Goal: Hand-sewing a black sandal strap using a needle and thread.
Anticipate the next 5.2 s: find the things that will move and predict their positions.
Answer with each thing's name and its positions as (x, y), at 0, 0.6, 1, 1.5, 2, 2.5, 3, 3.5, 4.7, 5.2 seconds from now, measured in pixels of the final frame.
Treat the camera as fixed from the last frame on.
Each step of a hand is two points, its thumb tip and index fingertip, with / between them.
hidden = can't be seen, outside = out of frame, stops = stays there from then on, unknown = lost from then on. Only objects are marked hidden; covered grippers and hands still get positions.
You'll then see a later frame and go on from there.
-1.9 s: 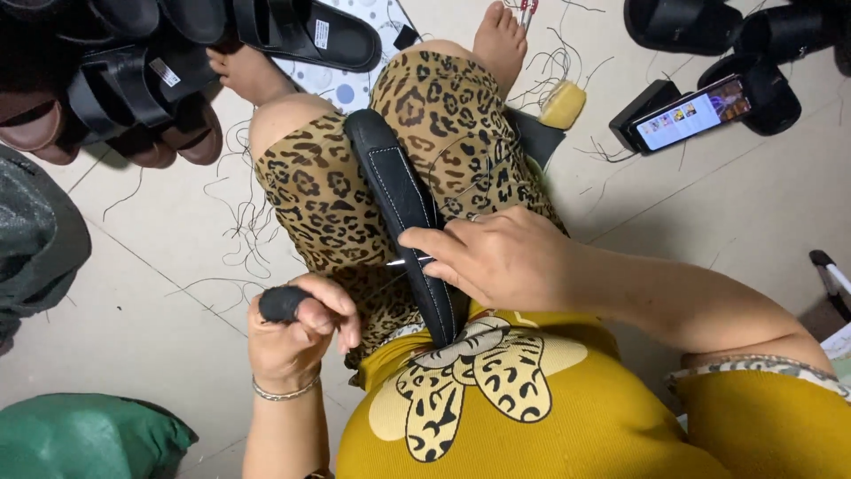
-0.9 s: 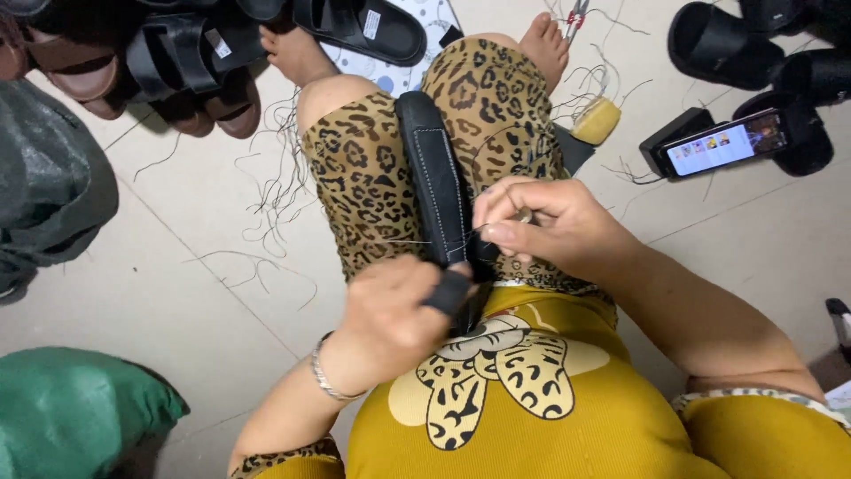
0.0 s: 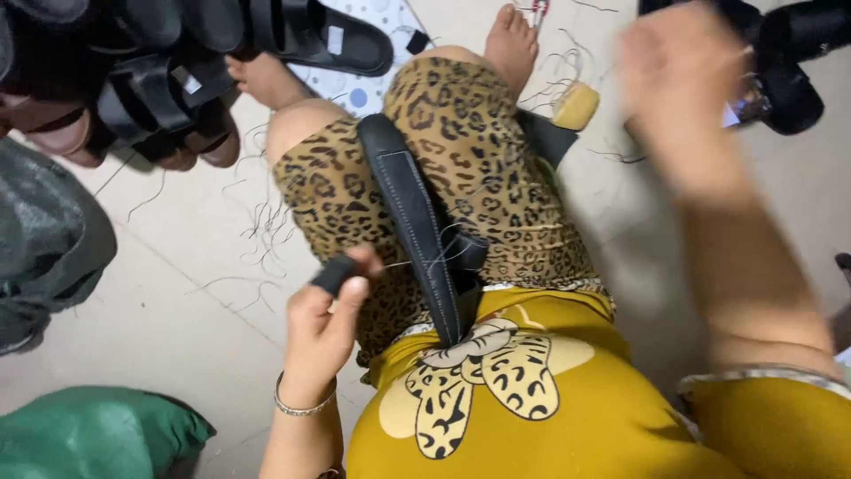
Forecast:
black sandal with white stitching: (419, 229) (419, 229) (419, 229) (433, 207) stops
sewing awl with metal needle: hidden hidden hidden (489, 235) (505, 236) (480, 234) (578, 234) (519, 240) hidden hidden
thin sewing thread: (439, 253) (451, 252) (446, 242) (421, 248) (421, 248) (397, 278) (456, 245) (446, 245) (454, 222) (450, 240)
left hand: (362, 283)/(369, 258) (266, 217)/(255, 182) (207, 165)/(241, 180) (451, 281)/(400, 181) (462, 274)/(418, 190) (378, 301)/(386, 269) (395, 255)/(386, 232) (454, 283)/(463, 292) (335, 279)/(287, 217) (347, 318)/(385, 300)
right hand: (632, 38)/(637, 35) (514, 291)/(497, 291) (534, 193)/(517, 230) (520, 258)/(475, 235) (536, 275)/(479, 230) (474, 251)/(473, 225) (608, 246)/(564, 238) (472, 246)/(476, 245) (491, 165)/(486, 172) (503, 191)/(489, 169)

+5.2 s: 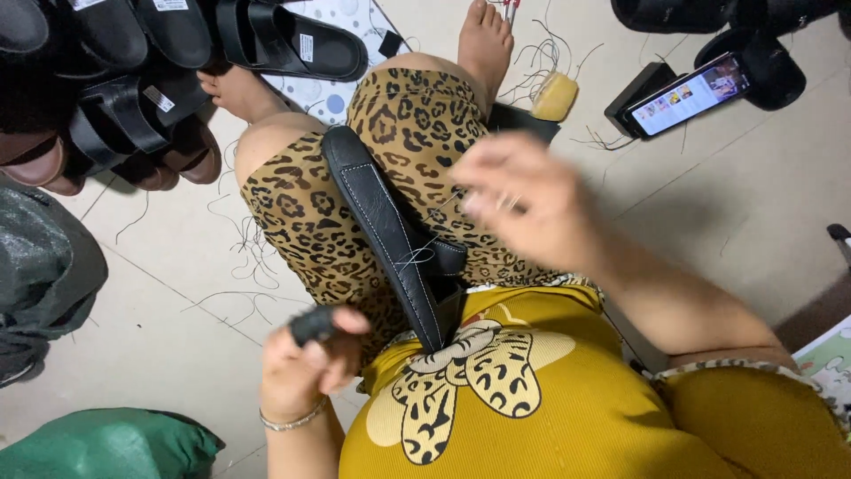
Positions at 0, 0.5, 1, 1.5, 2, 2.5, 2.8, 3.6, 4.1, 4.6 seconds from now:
black sandal with white stitching: (395, 237) (395, 237) (395, 237) (405, 218) (410, 225) (408, 237) stops
sewing awl with metal needle: hidden hidden hidden (467, 222) (423, 242) (429, 254) (527, 223) (484, 266) (483, 289) (483, 269)
thin sewing thread: (419, 255) (384, 257) (396, 238) (418, 242) (399, 259) (381, 275) (426, 251) (418, 271) (412, 265) (413, 264)
left hand: (320, 344)/(358, 321) (168, 172)/(211, 155) (272, 241)/(237, 215) (430, 289)/(366, 191) (440, 284)/(364, 194) (358, 274)/(357, 259) (365, 278)/(340, 262) (317, 277)/(300, 258) (339, 270)/(330, 251) (343, 262)/(335, 245)
right hand: (470, 200)/(452, 179) (460, 277)/(472, 300) (517, 199)/(492, 192) (491, 243)/(437, 233) (424, 248)/(426, 231) (431, 263)/(418, 228) (531, 215)/(513, 198) (469, 299)/(449, 290) (458, 318)/(452, 322) (459, 297)/(452, 299)

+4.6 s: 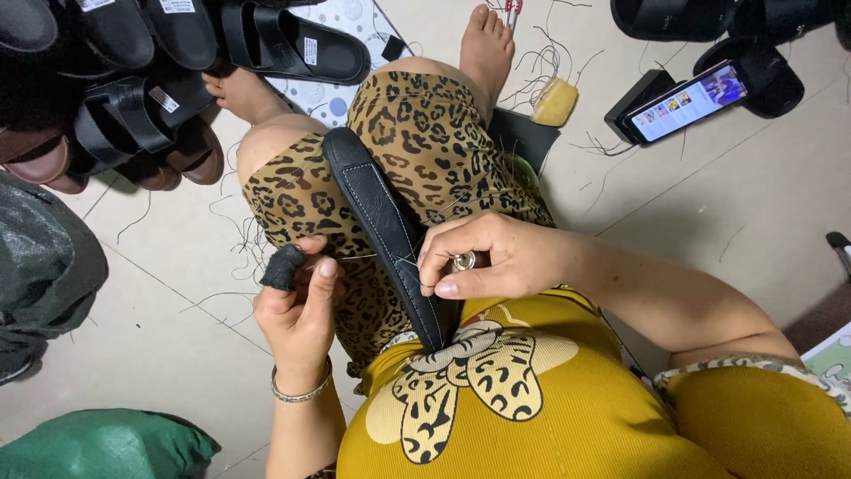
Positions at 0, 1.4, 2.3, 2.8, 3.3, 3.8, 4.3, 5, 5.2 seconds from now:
black sandal with white stitching: (388, 237) (388, 237) (388, 237) (388, 237) (388, 237) (386, 232) (381, 251) (396, 254) (396, 254)
sewing awl with metal needle: (464, 262) (471, 227) hidden hidden (454, 214) (445, 220) (386, 249) (419, 250) (429, 251)
thin sewing thread: (396, 261) (421, 258) (416, 246) (389, 246) (374, 251) (374, 251) (369, 260) (363, 270) (361, 272)
left hand: (328, 261)/(319, 244) (426, 290)/(425, 293) (351, 261)/(370, 237) (98, 170)/(133, 159) (379, 276)/(337, 210) (414, 280)/(359, 197) (391, 290)/(317, 208) (343, 278)/(320, 261) (345, 291)/(320, 279)
right hand: (440, 291)/(435, 294) (452, 250)/(439, 255) (468, 205)/(456, 176) (449, 189)/(467, 230) (474, 235)/(424, 223) (487, 253)/(414, 223) (388, 250)/(392, 228) (385, 255)/(383, 240) (411, 261)/(386, 238)

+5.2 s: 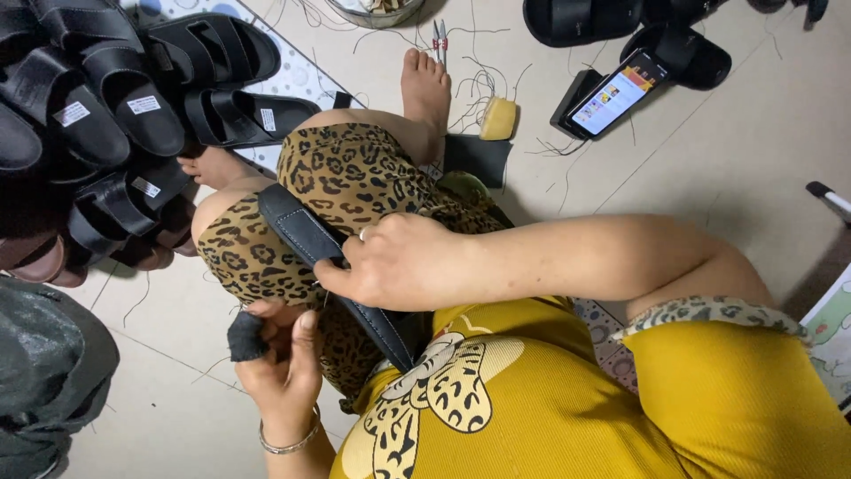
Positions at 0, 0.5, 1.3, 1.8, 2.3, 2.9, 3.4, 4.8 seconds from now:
sewing awl with metal needle: (366, 262) (387, 258) (392, 259) (311, 160) (233, 66) (227, 75) hidden (220, 79)
thin sewing thread: (324, 298) (335, 277) (335, 265) (341, 264) (345, 220) stops
left hand: (307, 316)/(280, 308) (296, 295)/(275, 291) (314, 346)/(329, 354) (284, 318)/(267, 302) (536, 293)/(490, 181) (481, 240)/(407, 150) (534, 309)/(517, 197) (498, 356)/(498, 278)
right hand: (355, 275)/(327, 258) (368, 285)/(354, 259) (372, 274)/(345, 267) outside (268, 60)/(266, 53) (254, 65)/(255, 59) (256, 40)/(258, 45) (247, 76)/(248, 67)

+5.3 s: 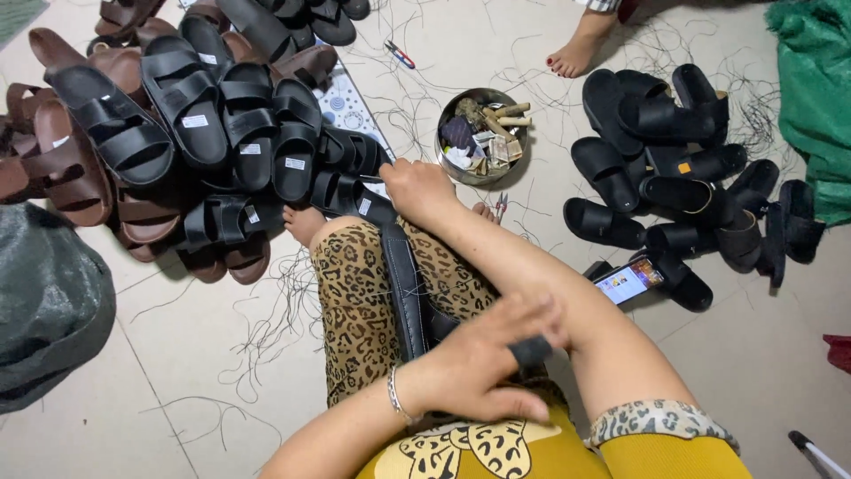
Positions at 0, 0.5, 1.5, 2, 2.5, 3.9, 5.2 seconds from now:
black sandal with white stitching: (408, 306) (408, 306) (408, 306) (408, 306) (408, 306) (419, 304) (428, 305)
sewing awl with metal needle: (380, 180) (384, 178) (467, 285) (487, 323) hidden (420, 292) (486, 277)
thin sewing thread: (414, 287) (414, 287) (428, 300) (436, 307) (407, 300) hidden (439, 297)
left hand: (543, 420)/(563, 337) (391, 317)/(383, 291) (432, 329)/(429, 340) (396, 351)/(412, 353) (305, 214)/(325, 202) (434, 331)/(395, 261) (388, 303)/(382, 284)
right hand: (394, 182)/(398, 179) (398, 182)/(402, 180) (437, 286)/(436, 293) (479, 330)/(469, 325) (472, 308)/(477, 351) (428, 294)/(427, 284) (470, 293)/(470, 300)

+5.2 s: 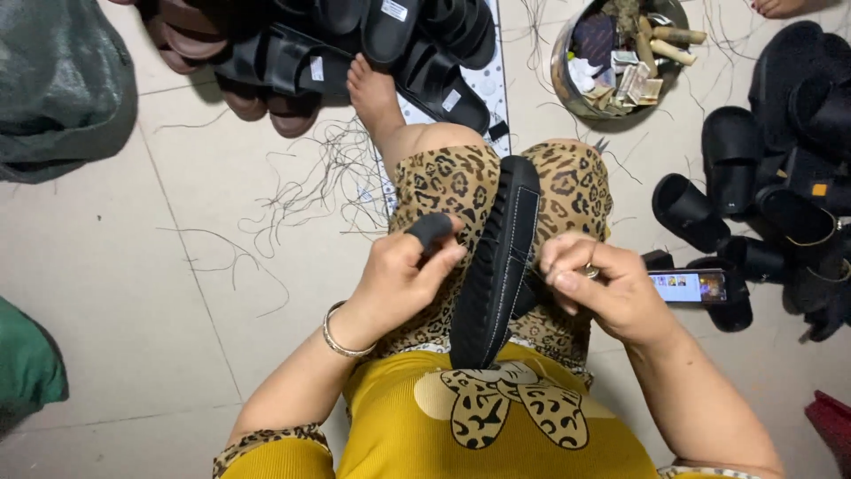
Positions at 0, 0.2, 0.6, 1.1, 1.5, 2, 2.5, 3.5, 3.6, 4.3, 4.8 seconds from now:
sewing awl with metal needle: (586, 271) (583, 298) (576, 313) hidden hidden hidden (622, 280) (627, 279) (628, 279) (541, 279) (505, 261)
thin sewing thread: (512, 263) (509, 262) (502, 263) (501, 267) (486, 253) (507, 260) (498, 250) (503, 248) (504, 263) (498, 275) hidden
left hand: (457, 253)/(458, 228) (448, 259)/(449, 234) (451, 258)/(456, 242) (445, 260)/(456, 248) (383, 239)/(392, 232) (473, 258)/(465, 224) (408, 307)/(426, 270) (479, 357)/(458, 265) (440, 356)/(446, 315) (486, 296)/(490, 197) (490, 292)/(485, 198)
right hand: (558, 280)/(552, 287) (551, 306)/(541, 315) (546, 322)/(541, 331) (528, 284)/(522, 281) (744, 206)/(751, 183) (539, 289)/(518, 288) (625, 222)/(606, 229) (525, 284)/(528, 273) (597, 269)/(643, 216) (551, 298)/(521, 270) (510, 265)/(511, 245)

